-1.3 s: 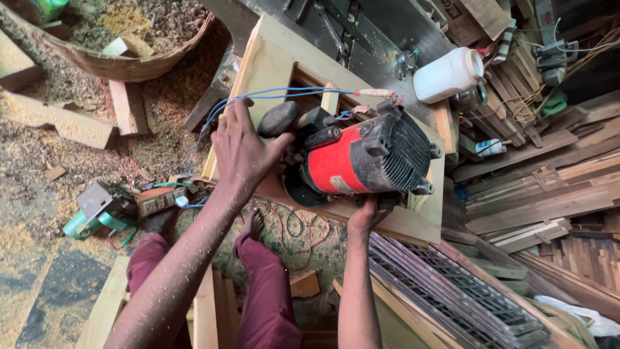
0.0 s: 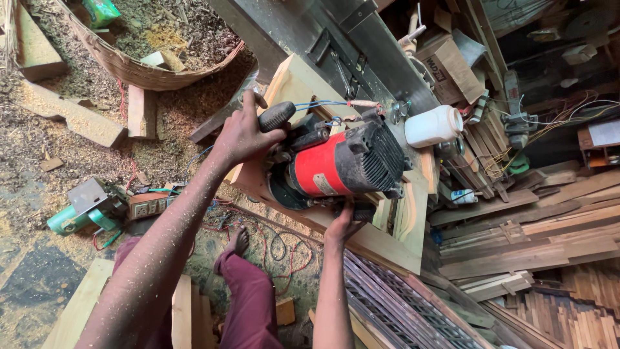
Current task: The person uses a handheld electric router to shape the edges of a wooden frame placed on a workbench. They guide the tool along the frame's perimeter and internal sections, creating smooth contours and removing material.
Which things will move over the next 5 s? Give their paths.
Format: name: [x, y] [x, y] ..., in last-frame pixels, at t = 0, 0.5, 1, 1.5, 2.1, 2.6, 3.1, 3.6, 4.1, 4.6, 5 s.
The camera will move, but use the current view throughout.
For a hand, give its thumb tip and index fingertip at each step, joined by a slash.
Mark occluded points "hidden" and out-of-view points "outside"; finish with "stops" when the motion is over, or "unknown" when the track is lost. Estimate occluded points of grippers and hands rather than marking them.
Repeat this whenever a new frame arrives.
red and black electric router: [334, 163] [333, 159] [334, 160] [339, 163] [343, 169] [347, 173] [350, 176] [354, 175] [357, 172] stops
left hand: [281, 134]/[258, 102] [282, 129]/[246, 96] [289, 129]/[268, 108] [292, 132]/[272, 113] [297, 135]/[278, 109] [301, 140]/[279, 116] [303, 144]/[281, 120] [311, 138]/[308, 111] [312, 139]/[317, 100] [311, 136]/[314, 103] [312, 138]/[313, 106]
right hand: [349, 198]/[360, 195] [347, 195]/[354, 190] [349, 198]/[354, 195] [355, 203]/[368, 205] [359, 208]/[367, 208] [361, 213]/[373, 218] [365, 213]/[375, 214] [367, 210]/[377, 209] [374, 207]/[384, 206] [371, 202]/[379, 197] [374, 201]/[382, 196]

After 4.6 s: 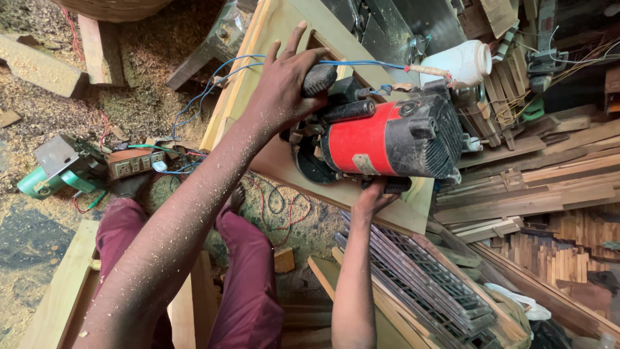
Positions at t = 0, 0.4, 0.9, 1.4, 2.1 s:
left hand: [320, 99]/[326, 54] [321, 101]/[323, 57] [322, 110]/[324, 63] [325, 113]/[324, 70] [333, 93]/[340, 63]
right hand: [383, 172]/[392, 164] [387, 171]/[395, 163] [385, 178]/[396, 169] [386, 178]/[394, 168] [373, 194]/[375, 190]

